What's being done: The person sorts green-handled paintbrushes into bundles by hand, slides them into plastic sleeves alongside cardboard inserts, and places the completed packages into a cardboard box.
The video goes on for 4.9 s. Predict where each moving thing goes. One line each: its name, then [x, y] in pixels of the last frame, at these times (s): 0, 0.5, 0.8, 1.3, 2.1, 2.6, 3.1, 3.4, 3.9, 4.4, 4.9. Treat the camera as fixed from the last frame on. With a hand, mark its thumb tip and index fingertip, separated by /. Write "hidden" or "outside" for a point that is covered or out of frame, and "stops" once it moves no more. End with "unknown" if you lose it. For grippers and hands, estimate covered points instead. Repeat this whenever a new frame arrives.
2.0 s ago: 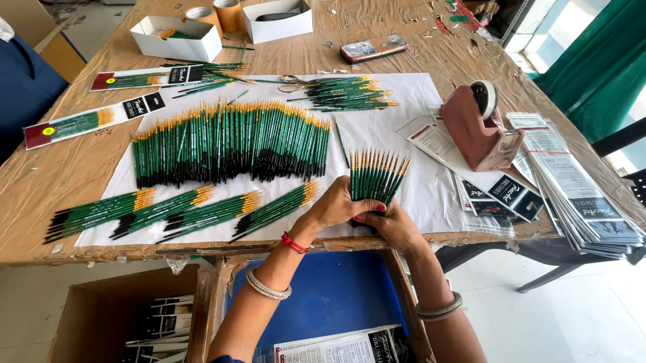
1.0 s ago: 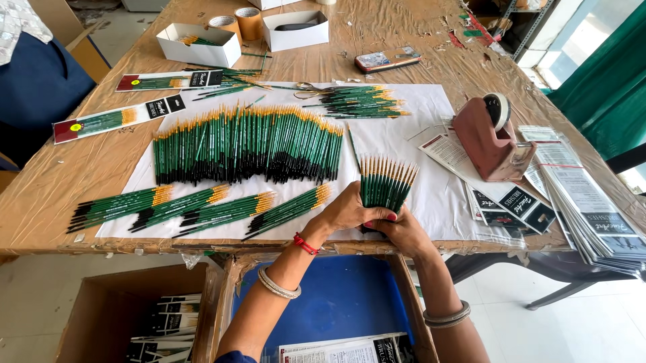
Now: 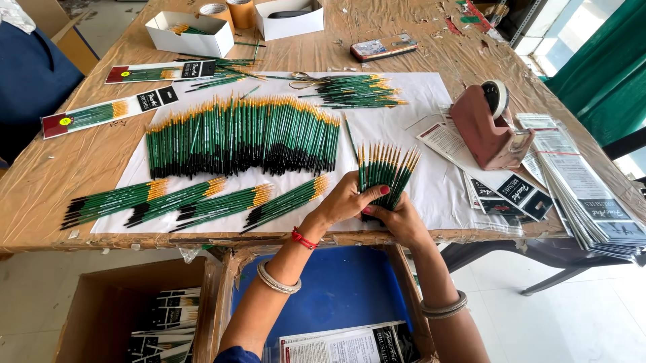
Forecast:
left hand: [387, 192]/[390, 191] [389, 196]/[392, 192] [388, 193]/[393, 193] [391, 205]/[393, 198] [393, 205]/[401, 193] [391, 202]/[398, 192] [391, 199]/[396, 196] [394, 206]/[395, 198] [389, 201]/[398, 190] [391, 203]/[396, 192] [385, 192]/[387, 186]

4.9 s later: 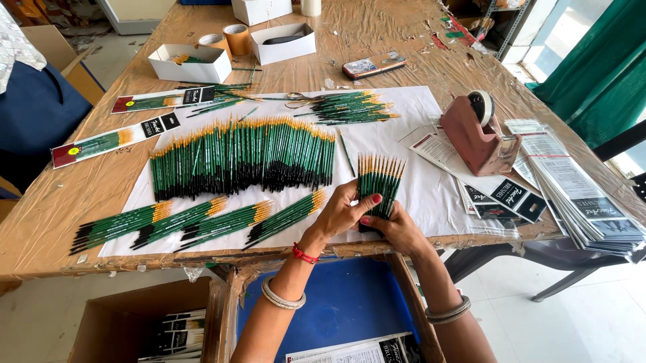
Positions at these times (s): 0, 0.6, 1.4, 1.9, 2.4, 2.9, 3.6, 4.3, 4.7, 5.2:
bunch of green paintbrushes: [378, 189] [378, 191] [381, 192] [383, 190] [381, 194] [368, 213] [375, 191] stops
single green paintbrush: hidden hidden hidden [360, 180] [344, 148] [319, 107] [292, 61] stops
left hand: [381, 202]/[383, 196] [382, 203]/[385, 196] [388, 213]/[387, 205] [370, 189]/[365, 183] [342, 144]/[343, 138] [349, 98]/[351, 86] [388, 212]/[391, 200] [383, 206]/[393, 196] stops
right hand: [363, 217]/[360, 213] [366, 217]/[362, 214] [369, 220]/[363, 213] [365, 219]/[360, 208] [360, 221]/[354, 214] [352, 237]/[345, 238] [362, 221]/[358, 215] stops

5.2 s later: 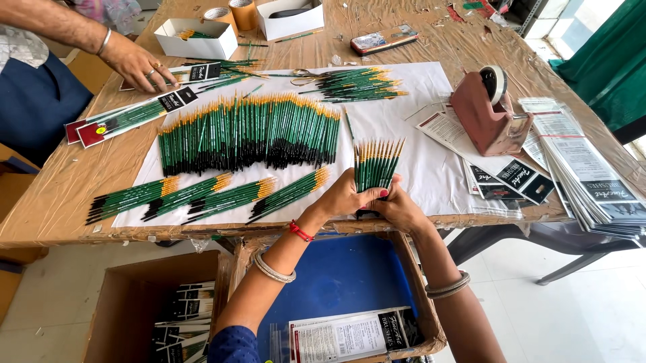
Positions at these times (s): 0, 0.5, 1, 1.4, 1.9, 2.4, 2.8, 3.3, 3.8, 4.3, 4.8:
bunch of green paintbrushes: [374, 172] [378, 169] [380, 168] [384, 167] [367, 167] [348, 166] [336, 165] [346, 188] [343, 199] [342, 191] [349, 186]
bunch of green paintbrushes: hidden hidden hidden hidden hidden hidden hidden hidden hidden [352, 137] [418, 101]
left hand: [386, 192]/[396, 181] [365, 162]/[360, 155] [372, 154]/[369, 154] [343, 141]/[354, 138] [349, 139]/[357, 150] [352, 145]/[358, 164] [349, 148]/[355, 163] [360, 189]/[339, 188] [368, 217]/[346, 185] [366, 199]/[348, 186] [368, 193]/[357, 179]
right hand: [364, 202]/[362, 198] [360, 197]/[357, 195] [364, 195]/[356, 188] [365, 193]/[356, 184] [364, 194]/[355, 184] [362, 196]/[353, 188] [366, 190]/[355, 178] [419, 158]/[401, 157] [372, 139]/[374, 146] [340, 131]/[357, 131] [401, 112]/[401, 92]

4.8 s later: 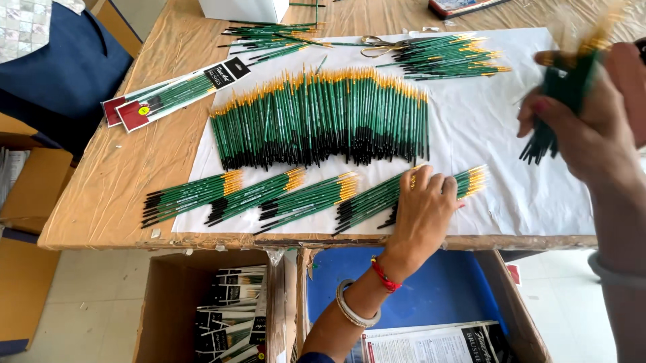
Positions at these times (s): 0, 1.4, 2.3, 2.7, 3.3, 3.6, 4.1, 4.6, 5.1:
bunch of green paintbrushes: [442, 192] [426, 235] stops
bunch of green paintbrushes: [570, 86] [467, 178] [462, 179] [463, 179] [466, 183] [464, 181] stops
left hand: [467, 202]/[451, 183] [494, 210]/[508, 199] [487, 208]/[494, 198] [487, 208]/[495, 197] [487, 208]/[500, 197] [488, 209]/[498, 201] [488, 210]/[494, 202] [489, 208]/[500, 201] [494, 207]/[507, 200]
right hand: [537, 101]/[540, 72] [443, 212]/[436, 207] [443, 216]/[445, 195] [445, 214]/[447, 191] [444, 218]/[443, 195] [443, 217]/[441, 194] [441, 220]/[438, 186] [441, 216]/[434, 206] [438, 214]/[434, 204]

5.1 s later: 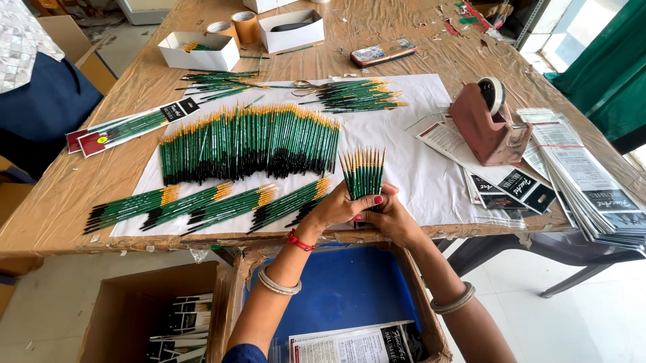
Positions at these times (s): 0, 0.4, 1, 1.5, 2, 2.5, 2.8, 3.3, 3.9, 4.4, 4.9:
bunch of green paintbrushes: [363, 182] [366, 179] [368, 177] [370, 177] [374, 178] [372, 179] [368, 178] [354, 176] [354, 171] [332, 187] [405, 191]
left hand: [380, 198]/[391, 193] [381, 199]/[390, 192] [383, 198]/[385, 189] [359, 166]/[357, 163] [365, 160]/[364, 158] [333, 152]/[346, 156] [369, 159]/[366, 160] [360, 154]/[362, 159] [379, 166]/[377, 167] [339, 172]/[344, 187] [431, 201]/[402, 186]
right hand: [357, 214]/[354, 206] [361, 209]/[356, 207] [359, 208]/[355, 209] [357, 205]/[350, 200] [357, 201]/[349, 193] [357, 200]/[347, 188] [356, 202]/[349, 196] [356, 205]/[350, 203] [357, 206]/[348, 198] [418, 163]/[407, 158] [471, 166]/[459, 168]

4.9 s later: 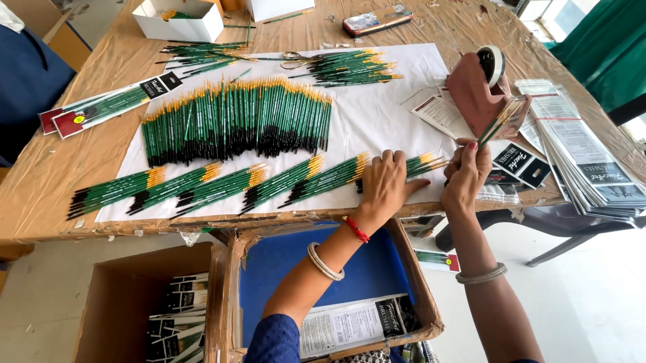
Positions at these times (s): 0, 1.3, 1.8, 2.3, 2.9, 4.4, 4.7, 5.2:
bunch of green paintbrushes: [404, 169] [384, 180] [394, 175] [371, 173] stops
bunch of green paintbrushes: hidden [341, 131] [394, 73] [431, 151] [394, 151] stops
left hand: [431, 179]/[401, 165] [400, 181]/[397, 178] [412, 178]/[398, 168] [366, 138]/[389, 126] [411, 169]/[416, 161] [361, 126]/[374, 123] [387, 140]/[381, 136] [391, 136]/[385, 137]
right hand: [474, 142]/[461, 145] [328, 124]/[345, 127] [383, 90]/[392, 80] [405, 165]/[397, 163] [384, 184]/[381, 166] [382, 184]/[374, 179] stops

